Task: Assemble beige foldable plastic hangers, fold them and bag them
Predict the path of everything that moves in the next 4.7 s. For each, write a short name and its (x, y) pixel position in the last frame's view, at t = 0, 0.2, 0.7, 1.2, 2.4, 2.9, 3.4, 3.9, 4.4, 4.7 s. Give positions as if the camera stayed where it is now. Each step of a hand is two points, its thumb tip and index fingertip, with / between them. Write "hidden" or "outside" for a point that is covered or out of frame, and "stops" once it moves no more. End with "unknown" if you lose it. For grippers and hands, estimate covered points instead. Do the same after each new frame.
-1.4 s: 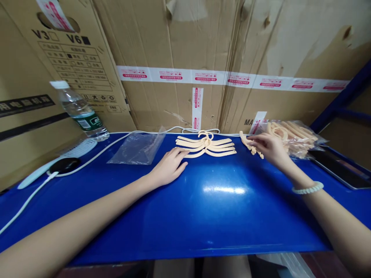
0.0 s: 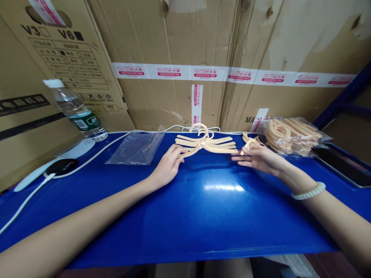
beige plastic hanger: (202, 145) (203, 147) (204, 148) (205, 144) (204, 164) (204, 159) stops
small beige plastic hook piece: (248, 145) (247, 146) (245, 146) (251, 141) (254, 168) (251, 165) stops
left hand: (182, 157)/(188, 155) (182, 158)/(189, 156) (182, 158)/(189, 157) (182, 159)/(191, 157) (181, 166)/(181, 169) (183, 163)/(183, 165) (179, 158)/(181, 158) (176, 156)/(180, 157) stops
right hand: (241, 150)/(242, 152) (240, 150)/(243, 152) (236, 154)/(242, 153) (237, 151)/(244, 151) (252, 169)/(256, 167) (250, 164)/(253, 163) (258, 161)/(256, 161) (259, 161)/(259, 161) stops

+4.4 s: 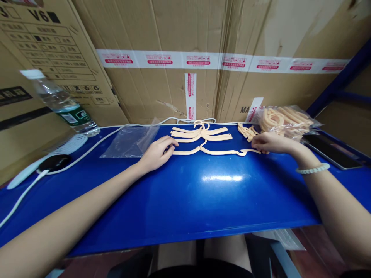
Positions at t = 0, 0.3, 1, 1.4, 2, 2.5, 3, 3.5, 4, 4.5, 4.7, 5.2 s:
left hand: (173, 146)/(178, 147) (173, 146)/(178, 147) (173, 145)/(179, 148) (172, 145)/(179, 149) (172, 146)/(179, 149) (172, 146)/(179, 149) (173, 146)/(180, 149) (173, 148)/(181, 150) (173, 148)/(181, 150) (173, 144)/(180, 145) (172, 142)/(179, 140) (182, 148)/(188, 139)
right hand: (253, 149)/(257, 150) (252, 148)/(256, 149) (258, 147)/(255, 148) (261, 147)/(256, 149) (258, 133)/(253, 136) (261, 125)/(258, 126) (259, 127)/(256, 126) (245, 135)/(240, 132) (229, 140)/(225, 137) (231, 143)/(232, 143) (235, 141)/(237, 142) (230, 148)/(234, 149)

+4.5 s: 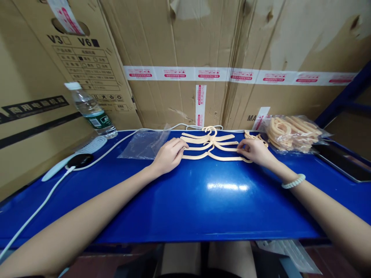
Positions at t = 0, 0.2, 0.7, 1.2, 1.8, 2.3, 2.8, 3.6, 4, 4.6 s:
beige plastic hanger: (212, 143) (213, 139) (211, 140) (209, 142) (208, 142) (207, 139) (205, 139) (208, 146) (208, 144) (207, 139)
small beige plastic hook piece: hidden hidden hidden hidden (259, 142) (259, 134) (259, 129) (245, 141) (252, 137) (260, 133)
left hand: (182, 149)/(188, 150) (182, 147)/(188, 146) (191, 153)/(196, 145) (191, 155)/(197, 152) (191, 154)/(195, 151) (190, 151)/(195, 150) (189, 150)/(193, 149) (188, 152)/(194, 153) (189, 153)/(194, 153) (191, 153)/(194, 150)
right hand: (237, 150)/(238, 151) (241, 149)/(243, 150) (236, 155)/(241, 156) (260, 142)/(254, 138) (262, 144)/(257, 143) (258, 132)/(260, 132) (245, 143)/(247, 139) (238, 149)/(241, 149) (240, 146)/(245, 147) (246, 141)/(245, 139)

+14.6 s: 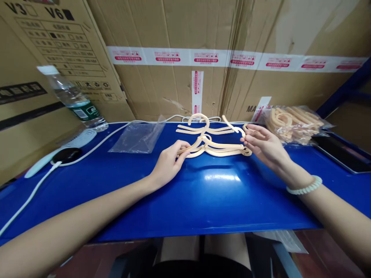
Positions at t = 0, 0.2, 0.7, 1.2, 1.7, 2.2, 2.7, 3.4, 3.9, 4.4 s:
beige plastic hanger: (203, 138) (201, 137) (201, 141) (203, 146) (201, 136) (203, 143) (206, 146) (208, 145) stops
small beige plastic hook piece: (234, 128) (257, 125) (255, 129) (248, 132) (256, 128) (257, 140) (254, 148) stops
left hand: (188, 151)/(190, 149) (188, 150)/(190, 149) (187, 150)/(189, 150) (188, 152)/(190, 151) (189, 154)/(191, 150) (186, 151)/(186, 152) (188, 160)/(189, 163) (186, 158)/(190, 157) (186, 158)/(190, 156) (193, 165)/(198, 164)
right hand: (244, 137)/(248, 128) (241, 140)/(245, 135) (244, 139)/(244, 140) (239, 142)/(242, 144) (242, 139)/(244, 140) (262, 135)/(260, 133) (256, 155)/(258, 155) (256, 152)/(259, 152) (255, 148)/(258, 147) (249, 144)/(249, 142)

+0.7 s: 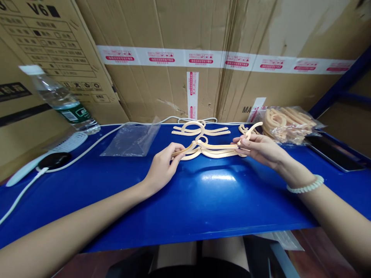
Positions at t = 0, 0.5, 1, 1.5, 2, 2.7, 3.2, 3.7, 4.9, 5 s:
beige plastic hanger: (198, 142) (199, 148) (197, 137) (199, 145) (202, 148) (204, 146) stops
small beige plastic hook piece: (250, 130) (244, 134) (252, 129) (253, 141) (250, 149) (250, 146) (250, 146) (250, 146) hidden hidden
left hand: (183, 153)/(185, 152) (184, 154)/(186, 153) (185, 156)/(187, 152) (181, 153)/(182, 154) (184, 163)/(185, 166) (182, 161)/(186, 159) (182, 161)/(186, 159) (189, 168)/(195, 166) (188, 167)/(192, 164) (188, 166)/(191, 164)
right hand: (240, 140)/(240, 141) (235, 144)/(238, 146) (238, 141)/(240, 141) (258, 136)/(256, 134) (252, 156)/(254, 156) (252, 152)/(255, 152) (251, 149)/(254, 148) (245, 145)/(245, 143) (231, 157)/(228, 149) (232, 158)/(228, 148)

